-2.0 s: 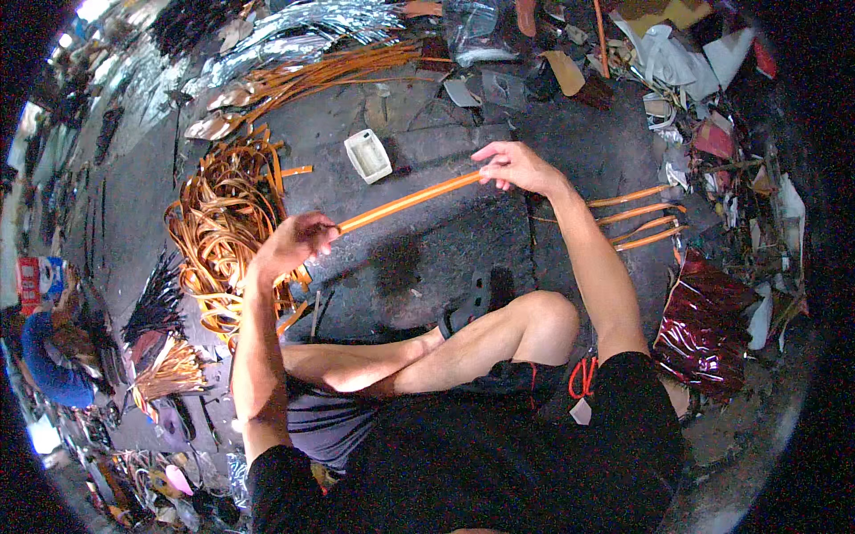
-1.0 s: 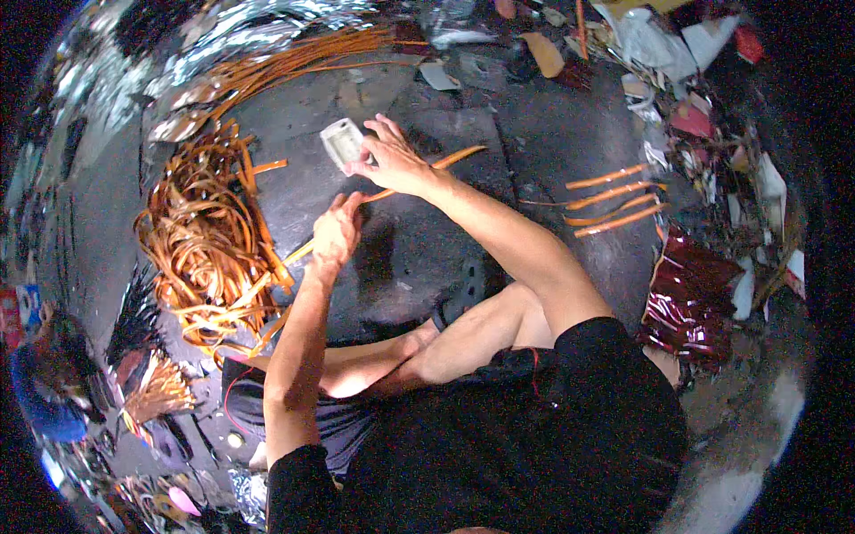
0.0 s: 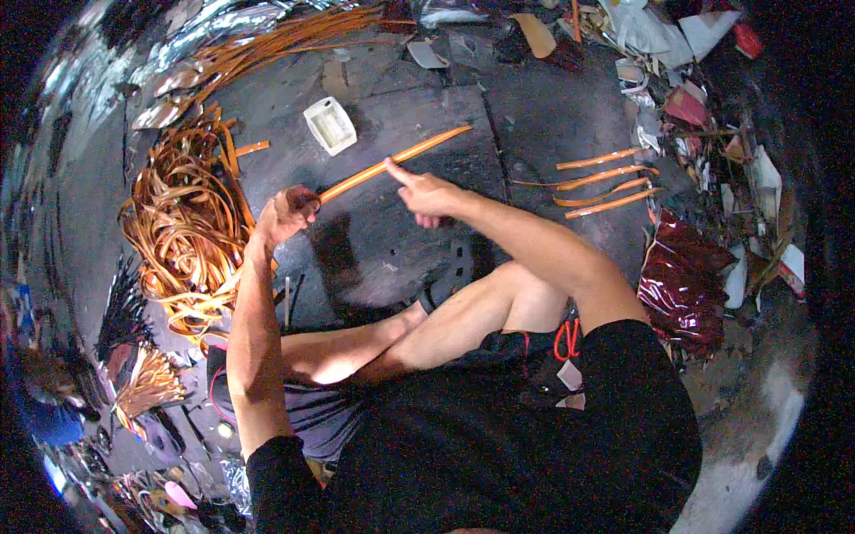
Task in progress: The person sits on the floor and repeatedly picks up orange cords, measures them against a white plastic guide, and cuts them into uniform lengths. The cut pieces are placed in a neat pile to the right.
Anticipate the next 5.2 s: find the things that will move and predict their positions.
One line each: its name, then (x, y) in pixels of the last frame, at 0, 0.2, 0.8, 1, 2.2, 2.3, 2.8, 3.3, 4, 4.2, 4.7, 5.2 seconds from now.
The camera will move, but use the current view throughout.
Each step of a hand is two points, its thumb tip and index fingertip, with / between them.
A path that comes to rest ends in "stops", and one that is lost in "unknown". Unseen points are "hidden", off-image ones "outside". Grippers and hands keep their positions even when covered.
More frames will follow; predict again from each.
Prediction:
orange strap: (361, 176) (348, 182) (364, 178) (363, 175) (364, 171) (373, 169) (650, 110) (655, 127) (598, 141) stops
left hand: (309, 203)/(315, 203) (298, 209)/(304, 210) (343, 195)/(343, 187) (339, 194)/(338, 187) (313, 210)/(310, 205) (312, 215)/(313, 207) (663, 58)/(649, 54) (649, 114)/(643, 120) (407, 177)/(398, 180) (254, 223)/(249, 213) (170, 241)/(161, 234) (177, 267)/(176, 259)
right hand: (402, 190)/(391, 160) (340, 225)/(325, 200) (365, 141)/(354, 130) (381, 159)/(374, 131) (579, 208)/(581, 193) (602, 232)/(610, 227) (601, 250)/(627, 257) (598, 253)/(623, 258) (606, 251)/(626, 257) (612, 244)/(630, 250) (594, 179)/(623, 164) (261, 250)/(247, 185)

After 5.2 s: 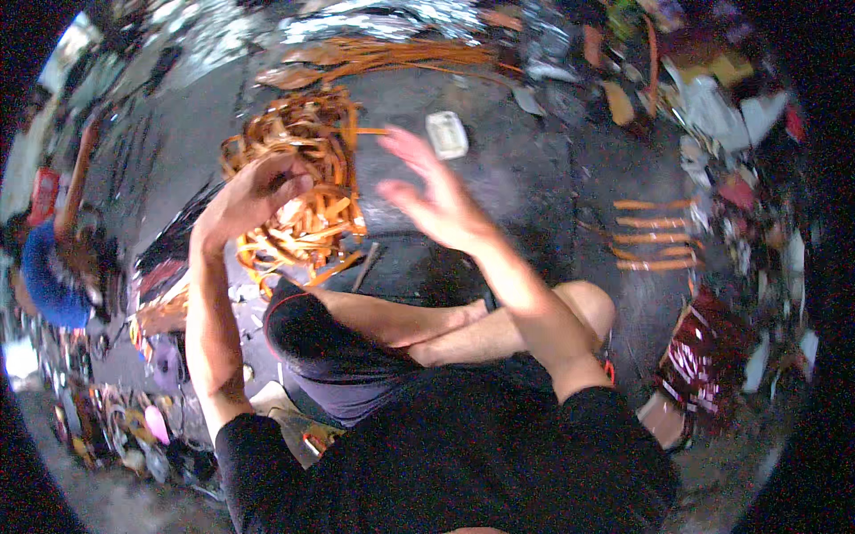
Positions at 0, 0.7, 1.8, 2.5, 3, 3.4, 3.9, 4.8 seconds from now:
orange strap: (291, 176) (464, 176) (488, 165) (459, 175) (450, 174) (460, 170) (444, 170) (626, 199)
left hand: (304, 182)/(299, 180) (406, 195)/(405, 193) (427, 186)/(429, 182) (383, 195)/(387, 198) (417, 190)/(422, 193) (416, 189)/(420, 191) (369, 188)/(373, 182) (451, 170)/(456, 166)
right hand: (392, 188)/(397, 139) (512, 170)/(520, 150) (532, 176)/(540, 159) (415, 214)/(413, 193) (465, 156)/(457, 145) (481, 195)/(485, 173) (383, 227)/(373, 202) (642, 275)/(650, 269)

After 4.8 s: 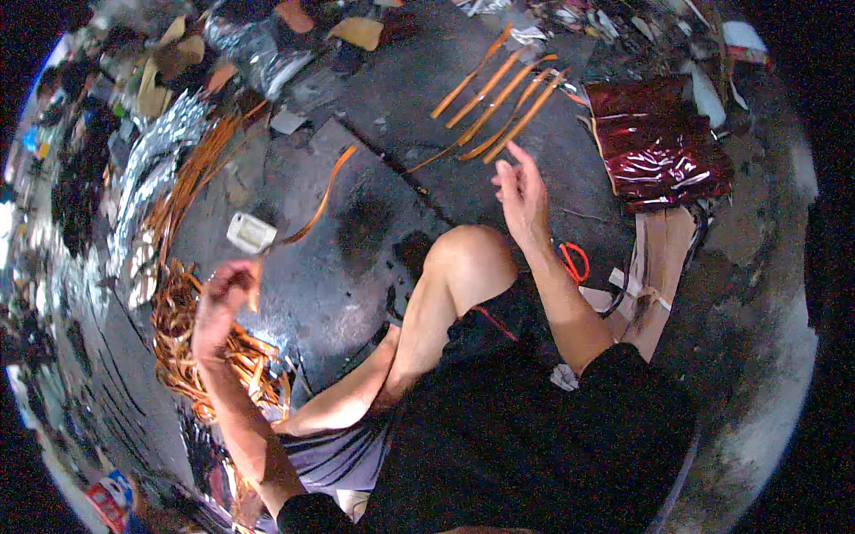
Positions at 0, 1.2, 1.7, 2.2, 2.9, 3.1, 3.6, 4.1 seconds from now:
orange strap: (287, 240) (450, 62) (458, 56) stops
tan and dark red leather scrap: (357, 32) (357, 32) (357, 32) (357, 32) (352, 130) hidden hidden hidden
left hand: (250, 283)/(253, 271) (404, 110)/(396, 112) (280, 297)/(278, 289) (344, 256)/(340, 254) (347, 255)/(344, 260) (346, 255)/(341, 256) (331, 250)/(337, 258) (214, 353)/(215, 347)
right hand: (502, 164)/(508, 147) (556, 187)/(576, 171) (546, 152)/(569, 132) (372, 67)/(355, 42) (312, 80)/(288, 69) outside (393, 245)/(366, 199) (378, 300)/(347, 251)

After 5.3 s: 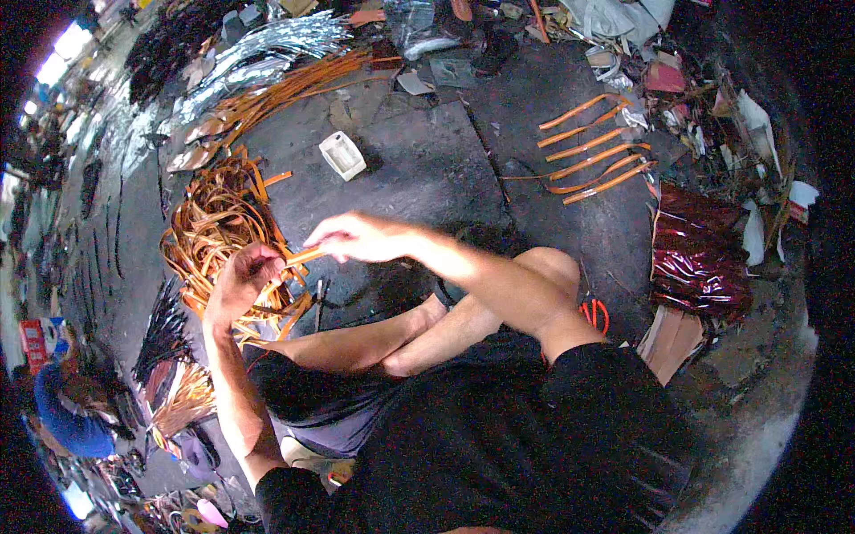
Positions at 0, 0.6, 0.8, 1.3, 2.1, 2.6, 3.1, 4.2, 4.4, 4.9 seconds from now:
orange strap: (305, 255) (389, 186) (369, 198) (367, 192) (384, 181) (366, 199) (374, 197) (382, 188) (392, 180) (534, 15)
left hand: (281, 264)/(280, 265) (360, 207)/(360, 206) (349, 204)/(354, 202) (358, 205)/(361, 196) (344, 207)/(349, 203) (348, 215)/(354, 211) (360, 210)/(361, 204) (326, 220)/(331, 213) (336, 226)/(337, 219) (508, 4)/(508, 8)
right hand: (323, 252)/(308, 248) (420, 140)/(425, 116) (351, 189)/(348, 155) (341, 181)/(357, 165) (448, 168)/(443, 144) (357, 178)/(364, 157) (348, 177)/(356, 167) (323, 267)/(314, 253) (385, 247)/(384, 221) (422, 222)/(428, 192)

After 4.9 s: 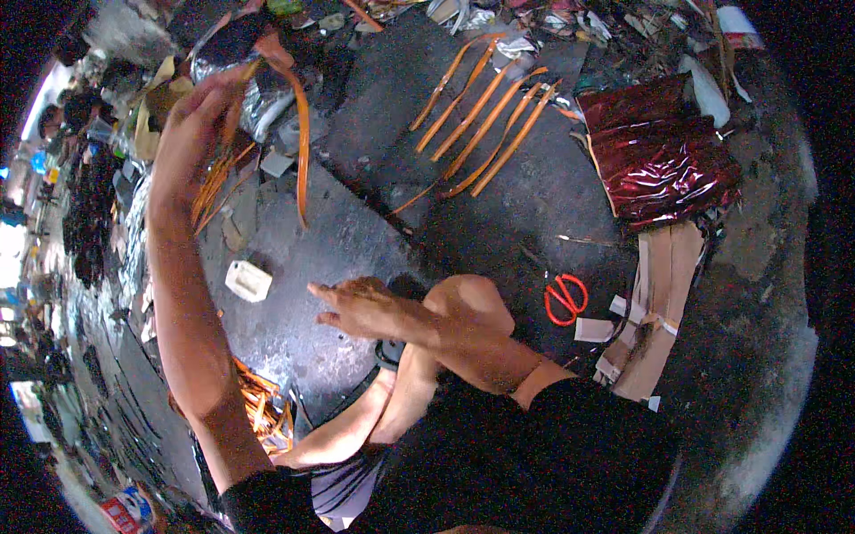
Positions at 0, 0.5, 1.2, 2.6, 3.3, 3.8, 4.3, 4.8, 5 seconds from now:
orange strap: (274, 60) (364, 29) hidden hidden hidden hidden hidden hidden hidden
orange strap: hidden hidden hidden (151, 433) (297, 321) (318, 278) (319, 283) (328, 258) (327, 261)
left hand: (232, 83)/(247, 77) (372, 12)/(384, 12) (297, 181)/(300, 201) (136, 443)/(141, 437) (254, 382)/(259, 381) (290, 320)/(289, 317) stops
right hand: (323, 320)/(318, 285) (320, 311)/(316, 277) (331, 304)/(331, 273) (284, 357)/(269, 331) (302, 304)/(291, 301) (272, 284)/(256, 255) (263, 300)/(267, 279) (343, 225)/(334, 200) (343, 232)/(332, 209)

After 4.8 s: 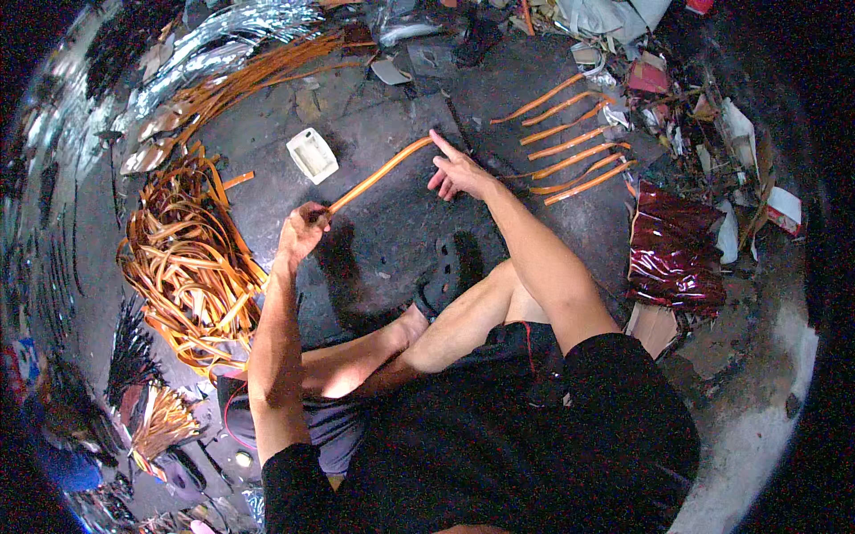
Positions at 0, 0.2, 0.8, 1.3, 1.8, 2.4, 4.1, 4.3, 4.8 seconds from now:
orange strap: (365, 186) (362, 188) (336, 205) (334, 207) (338, 203) (343, 199) (539, 78) stops
left hand: (324, 216)/(326, 214) (321, 217)/(326, 216) (282, 250)/(286, 250) (301, 237)/(304, 232) (292, 239)/(294, 239) (271, 243)/(275, 234) (446, 86)/(443, 86) (423, 95)/(418, 96) (217, 273)/(214, 263)
right hand: (436, 161)/(434, 136) (430, 166)/(426, 142) (309, 240)/(306, 216) (341, 166)/(330, 159) (360, 216)/(349, 189) (305, 281)/(280, 255) (416, 209)/(426, 179) (410, 215)/(415, 185) (404, 229)/(403, 194)

